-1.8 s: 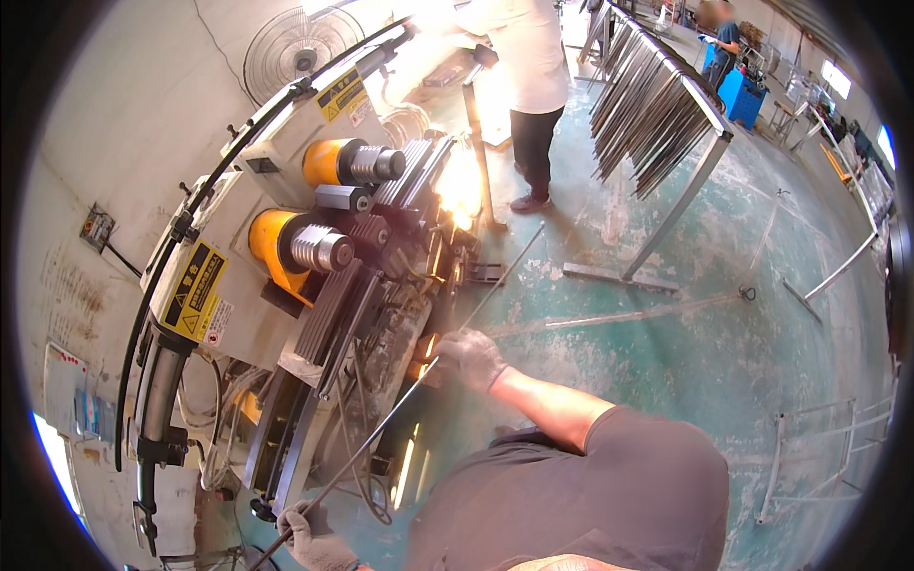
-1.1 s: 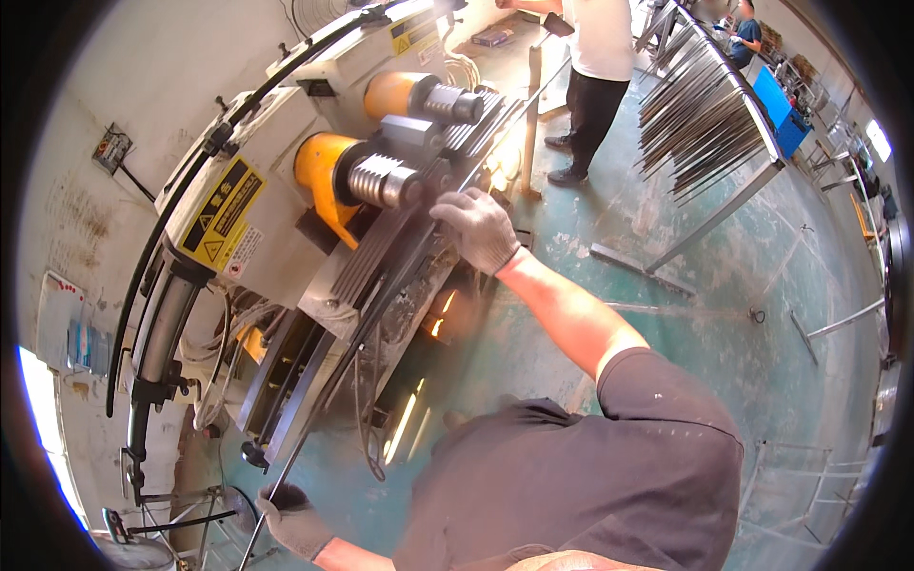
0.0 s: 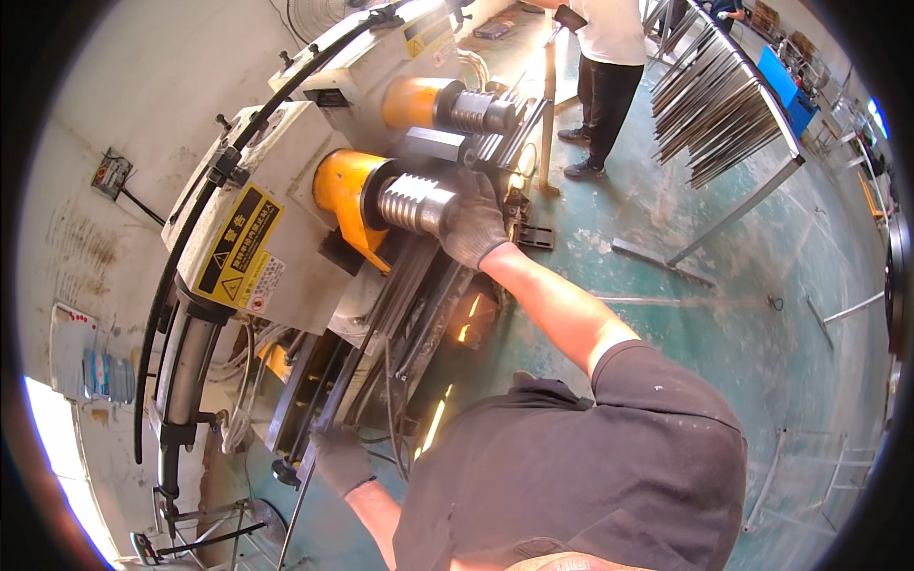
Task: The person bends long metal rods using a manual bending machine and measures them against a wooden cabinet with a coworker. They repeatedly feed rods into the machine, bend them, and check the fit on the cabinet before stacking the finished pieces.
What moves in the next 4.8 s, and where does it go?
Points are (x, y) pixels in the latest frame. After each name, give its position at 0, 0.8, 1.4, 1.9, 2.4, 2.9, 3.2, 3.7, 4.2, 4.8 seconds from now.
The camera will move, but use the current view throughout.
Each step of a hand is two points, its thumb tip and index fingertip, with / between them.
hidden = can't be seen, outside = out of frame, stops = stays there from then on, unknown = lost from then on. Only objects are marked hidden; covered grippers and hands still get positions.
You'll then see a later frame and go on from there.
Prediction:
left hand: (310, 436)/(324, 425) (316, 430)/(323, 423) (328, 388)/(337, 380) (308, 434)/(314, 424) (311, 431)/(318, 423) (307, 432)/(312, 423) (308, 430)/(314, 422) (363, 402)/(366, 395) (418, 432)/(422, 427) (502, 474)/(501, 473)
right hand: (446, 216)/(444, 193) (447, 210)/(445, 178) (461, 166)/(476, 139) (461, 168)/(473, 140) (465, 185)/(469, 167) (452, 196)/(444, 171) (453, 196)/(446, 172) (453, 196)/(444, 169) (456, 197)/(453, 169) (652, 428)/(657, 425)

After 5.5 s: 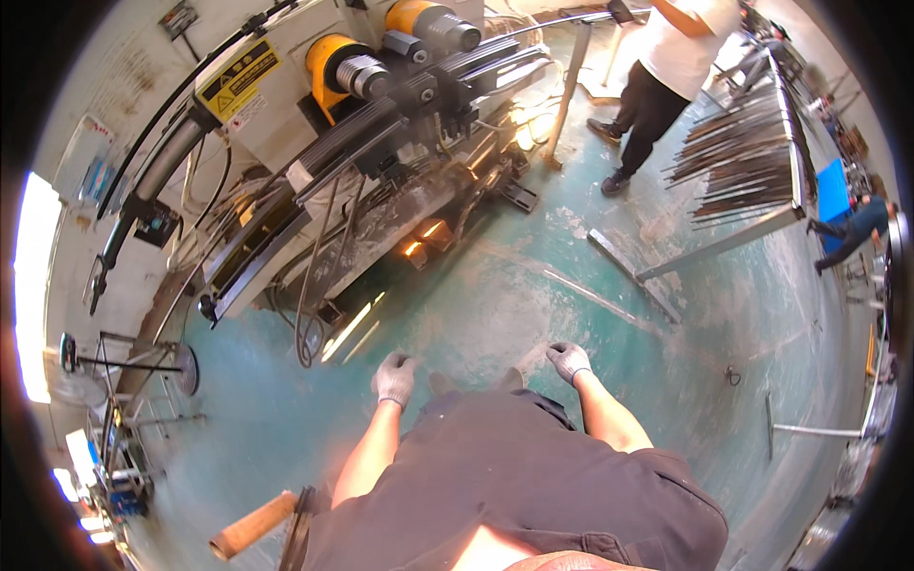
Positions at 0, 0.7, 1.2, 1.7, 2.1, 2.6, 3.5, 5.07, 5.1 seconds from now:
left hand: (409, 361)/(407, 361) (423, 416)/(421, 415) (376, 390)/(376, 389) (355, 390)/(356, 391) (344, 372)/(344, 373) (362, 366)/(362, 367) (358, 370)/(360, 370) outside outside
right hand: (548, 352)/(552, 349) (561, 382)/(565, 380) (519, 340)/(527, 336) (492, 338)/(499, 336) (476, 322)/(486, 321) (486, 311)/(493, 310) (486, 335)/(494, 334) (483, 325)/(488, 325) (484, 326)/(489, 326)

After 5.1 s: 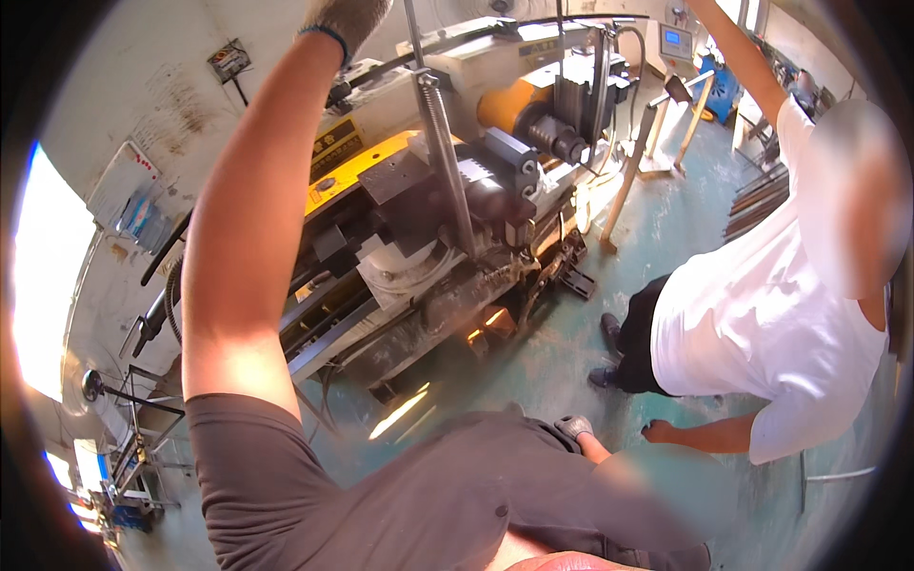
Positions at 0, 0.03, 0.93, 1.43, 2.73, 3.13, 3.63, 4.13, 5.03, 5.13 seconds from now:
left hand: outside outside outside outside (285, 198)/(306, 173) (440, 449)/(440, 437) (479, 485)/(483, 475) (481, 473)/(487, 470) (534, 519)/(537, 515) (547, 525)/(549, 521)
right hand: (556, 423)/(559, 421) (557, 425)/(559, 423) (537, 434)/(542, 440) (541, 430)/(545, 436) (529, 473)/(533, 474) (529, 499)/(534, 499) (526, 548)/(529, 551) (503, 538)/(498, 536) outside outside

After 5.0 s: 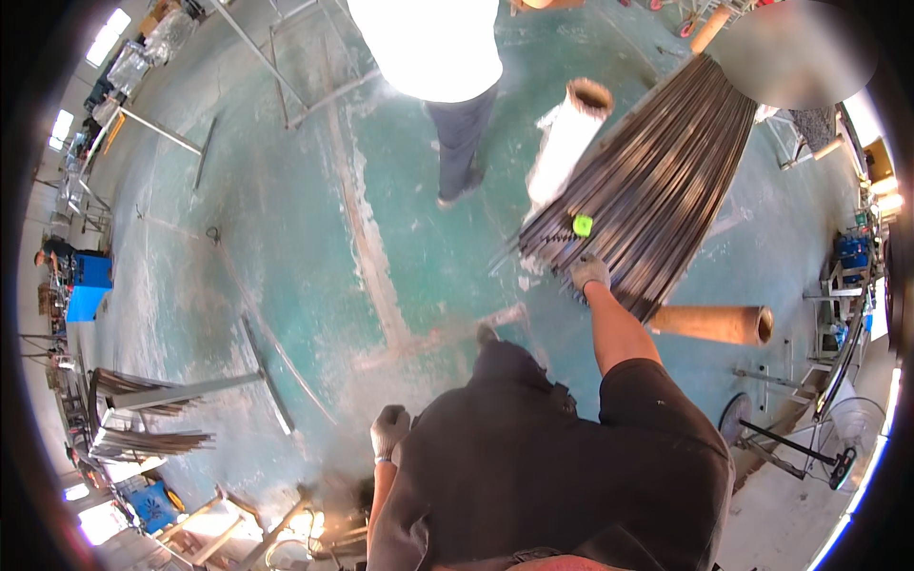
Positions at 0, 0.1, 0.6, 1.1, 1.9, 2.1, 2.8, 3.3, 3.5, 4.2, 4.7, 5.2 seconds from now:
small green tape measure: (583, 224) (583, 224) hidden hidden hidden (493, 51) outside hidden hidden hidden hidden hidden
left hand: (402, 413)/(401, 409) (392, 396)/(392, 393) (348, 257)/(349, 259) (336, 151)/(336, 154) (411, 25)/(412, 30) (404, 7)/(403, 11) outside outside outside outside outside outside
right hand: (573, 263)/(581, 254) (572, 250)/(582, 240) (567, 223)/(580, 230) (549, 218)/(563, 227) (500, 91)/(516, 99) (488, 56)/(503, 62) outside outside outside outside outside outside

